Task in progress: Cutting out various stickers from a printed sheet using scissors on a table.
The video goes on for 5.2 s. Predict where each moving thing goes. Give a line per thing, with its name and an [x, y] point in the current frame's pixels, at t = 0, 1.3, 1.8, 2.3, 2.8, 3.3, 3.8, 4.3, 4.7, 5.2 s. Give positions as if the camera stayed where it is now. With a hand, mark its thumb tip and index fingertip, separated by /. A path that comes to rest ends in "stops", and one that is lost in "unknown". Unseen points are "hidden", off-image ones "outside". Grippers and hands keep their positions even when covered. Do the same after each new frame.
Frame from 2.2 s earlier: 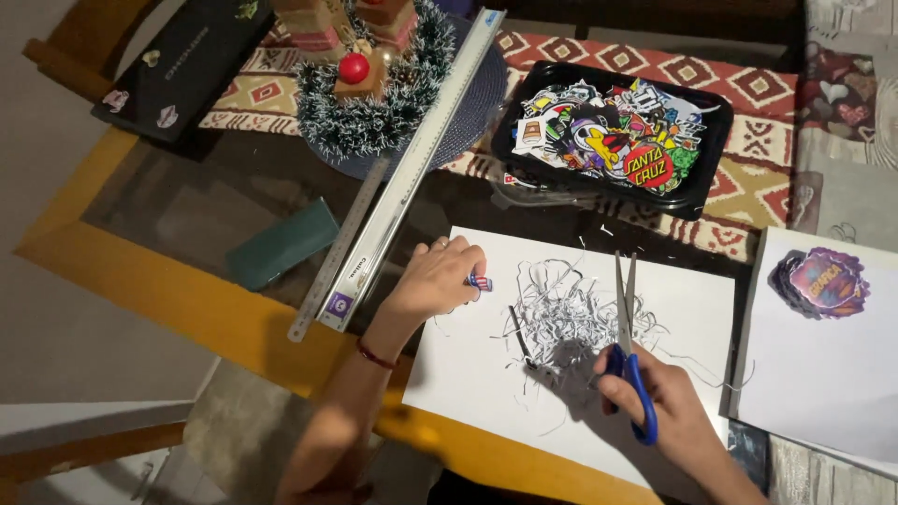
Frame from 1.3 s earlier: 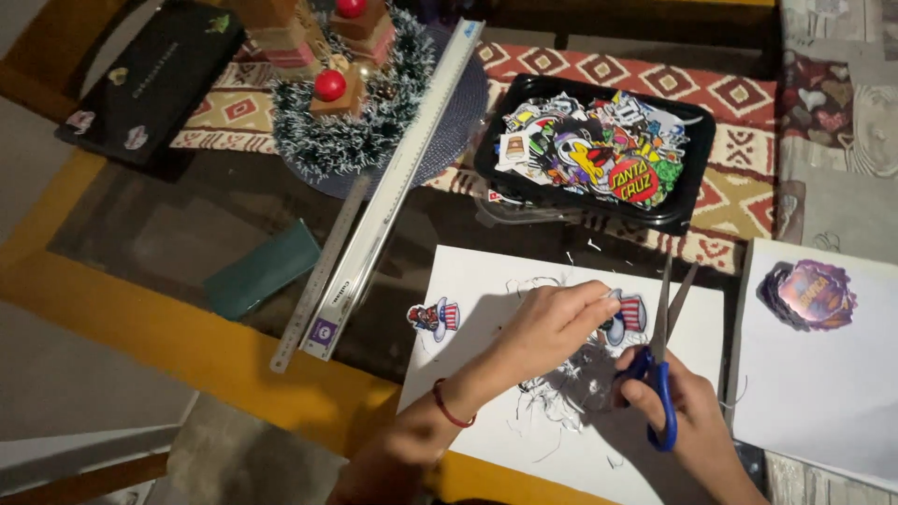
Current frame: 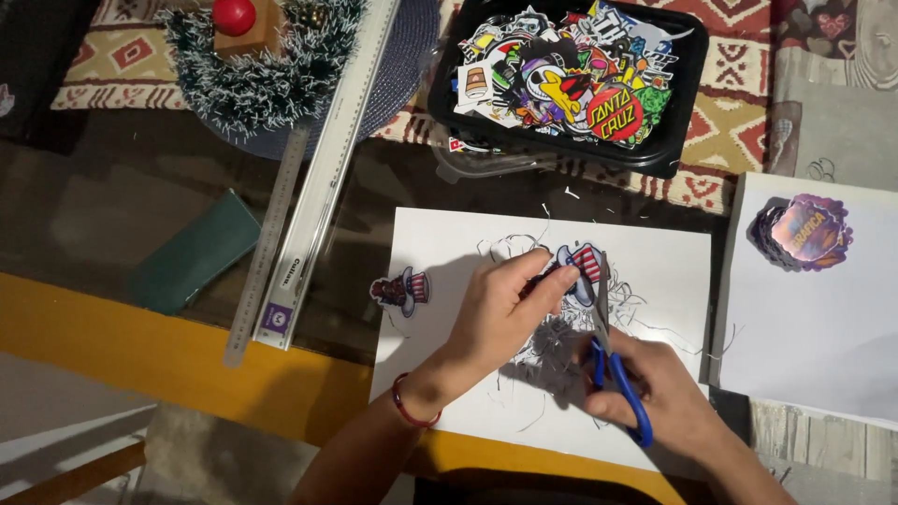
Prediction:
blue-handled scissors: [606, 351] [606, 350] [605, 350] [608, 348] [629, 350] stops
Uncle Sam top hat sticker: [568, 276] [573, 284] [572, 285] [577, 286] [601, 314] [597, 314] [614, 322] stops
left hand: [571, 274]/[541, 304] [576, 285]/[536, 309] [575, 285]/[539, 309] [579, 290]/[542, 321] [600, 311]/[562, 345] [598, 312]/[550, 340] [614, 325]/[586, 346] [620, 330]/[575, 347] [600, 300]/[572, 325] [596, 301]/[591, 331]
right hand: [589, 404]/[580, 377] [585, 407]/[585, 383] [587, 408]/[590, 386] [592, 405]/[582, 375] [628, 414]/[582, 377] [631, 416]/[593, 388] [636, 415]/[596, 390] [633, 411]/[601, 389] [625, 412]/[594, 386] [628, 410]/[590, 390]

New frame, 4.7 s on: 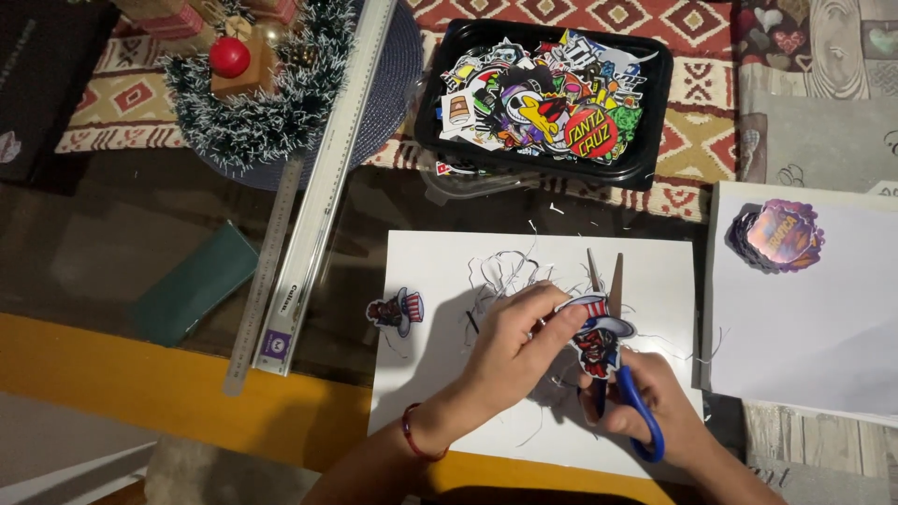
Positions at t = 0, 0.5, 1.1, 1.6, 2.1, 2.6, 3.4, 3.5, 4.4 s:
Uncle Sam top hat sticker: [596, 334] [595, 337] [606, 337] [603, 336] [590, 333] [591, 335] [568, 323] [557, 318] [569, 302]
left hand: [579, 309]/[556, 334] [577, 310]/[575, 339] [588, 313]/[582, 339] [586, 312]/[570, 338] [578, 307]/[557, 329] [580, 308]/[569, 321] [566, 303]/[565, 308] [562, 297]/[558, 309] [568, 318]/[562, 295]
right hand: [610, 417]/[583, 394] [613, 414]/[580, 398] [609, 408]/[581, 387] [605, 409]/[588, 391] [599, 414]/[585, 395] [595, 410]/[586, 389] [591, 415]/[580, 394] [586, 415]/[576, 396] [587, 405]/[583, 386]

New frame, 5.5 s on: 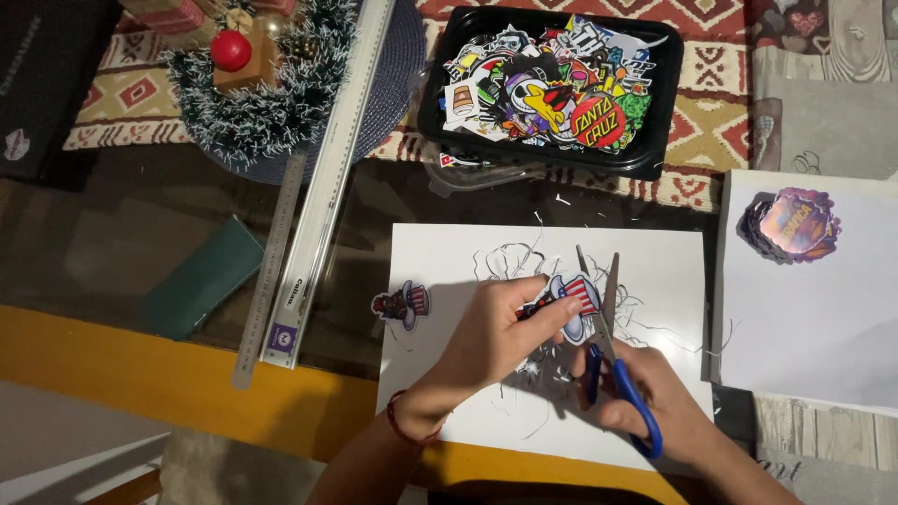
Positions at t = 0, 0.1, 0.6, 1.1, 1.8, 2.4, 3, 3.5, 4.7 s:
Uncle Sam top hat sticker: [563, 304] [562, 305] [565, 303] [558, 310] [548, 308] [550, 314] [547, 322] [566, 306] [577, 309]
left hand: [578, 304]/[542, 341] [577, 305]/[545, 341] [579, 304]/[544, 338] [571, 308]/[527, 341] [565, 311]/[528, 342] [568, 318]/[535, 345] [566, 327]/[535, 353] [565, 330]/[569, 327] [589, 309]/[560, 351]
right hand: [605, 414]/[576, 387] [606, 414]/[578, 387] [602, 411]/[582, 385] [594, 415]/[578, 387] [584, 412]/[580, 395] [590, 415]/[582, 398] [591, 421]/[581, 398] [603, 410]/[589, 387] [620, 411]/[585, 382]

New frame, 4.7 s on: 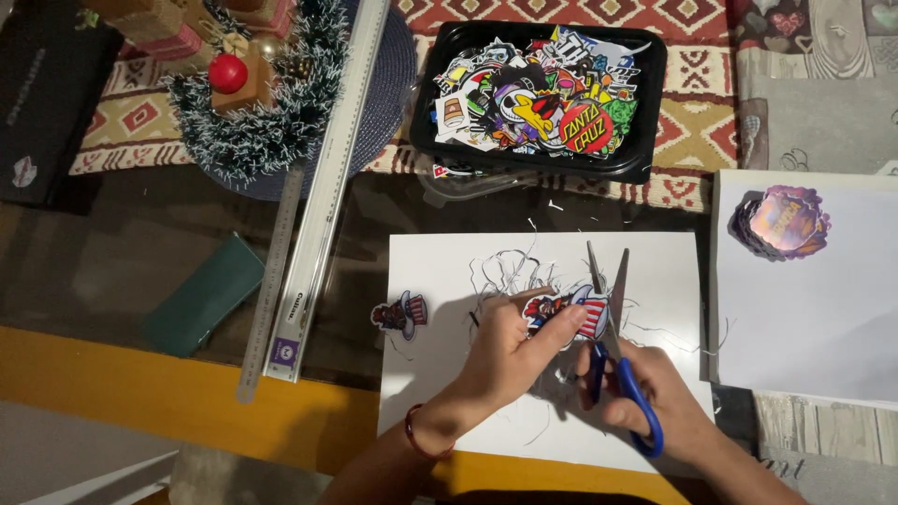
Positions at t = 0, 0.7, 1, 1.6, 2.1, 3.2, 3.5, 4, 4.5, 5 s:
blue-handled scissors: [612, 349] [615, 347] [610, 348] [600, 355] [595, 359] [593, 361] [594, 358] [590, 357] [606, 353] [619, 349]
Uncle Sam top hat sticker: [567, 313] [568, 314] [558, 306] [555, 297] [547, 288] [562, 292] [562, 292] [556, 288] [574, 311] [586, 319]
left hand: [579, 313]/[552, 355] [581, 313]/[569, 333] [570, 309]/[530, 357] [565, 304]/[538, 350] [561, 298]/[521, 334] [572, 306]/[527, 335] [571, 305]/[524, 337] [563, 302]/[518, 333] [585, 326]/[549, 359] [574, 312]/[565, 335]
right hand: [611, 413]/[580, 385] [614, 410]/[588, 386] [606, 414]/[587, 390] [595, 422]/[573, 391] [593, 427]/[579, 400] [593, 424]/[567, 398] [591, 422]/[570, 397] [587, 420]/[577, 400] [609, 418]/[580, 392] [621, 410]/[589, 392]

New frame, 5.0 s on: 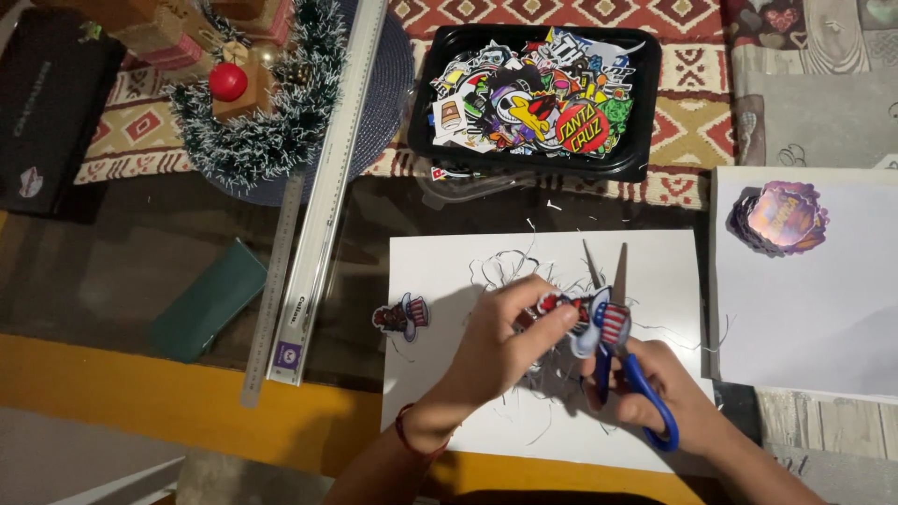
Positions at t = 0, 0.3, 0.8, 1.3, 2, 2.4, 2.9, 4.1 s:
blue-handled scissors: [617, 348] [619, 347] [609, 351] [604, 357] [602, 351] [622, 338] [654, 312] [605, 344]
Uncle Sam top hat sticker: [584, 318] [593, 322] [586, 329] [588, 344] [595, 340] [581, 328] [596, 334] [568, 286]
left hand: [572, 312]/[563, 334] [582, 318]/[574, 338] [577, 315]/[576, 313] [577, 318]/[577, 322] [579, 314]/[578, 317] [572, 309]/[576, 311] [597, 353]/[601, 350] [566, 305]/[548, 337]
right hand: [620, 408]/[589, 391] [619, 405]/[590, 393] [603, 416]/[585, 393] [602, 414]/[593, 410] [598, 412]/[580, 397] [615, 394]/[589, 384] [617, 343]/[616, 347] [588, 404]/[571, 372]

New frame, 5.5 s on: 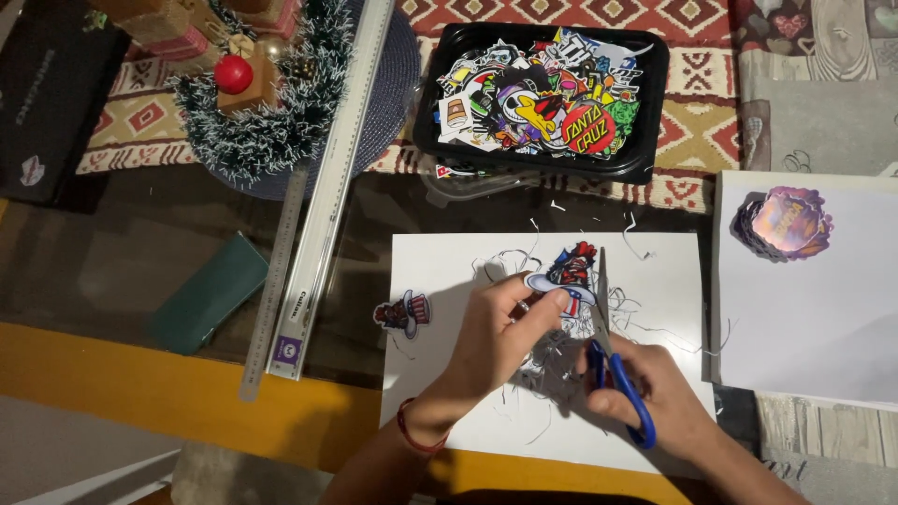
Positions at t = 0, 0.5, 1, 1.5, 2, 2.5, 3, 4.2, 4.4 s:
Uncle Sam top hat sticker: [571, 281] [566, 280] [575, 292] [572, 293] [582, 302] [578, 302] [585, 307] [570, 303] [569, 303]
left hand: [564, 299]/[559, 329] [560, 294]/[552, 329] [570, 300]/[547, 338] [569, 301]/[538, 341] [581, 312]/[570, 354] [578, 315]/[549, 352] [590, 324]/[579, 360] [572, 306]/[545, 339] [573, 307]/[541, 340]
right hand: [588, 400]/[581, 382] [583, 401]/[581, 386] [592, 413]/[568, 377] [586, 410]/[577, 384] [604, 415]/[567, 381] [610, 421]/[575, 384] [616, 418]/[575, 387] [607, 419]/[586, 394] [604, 422]/[585, 393]

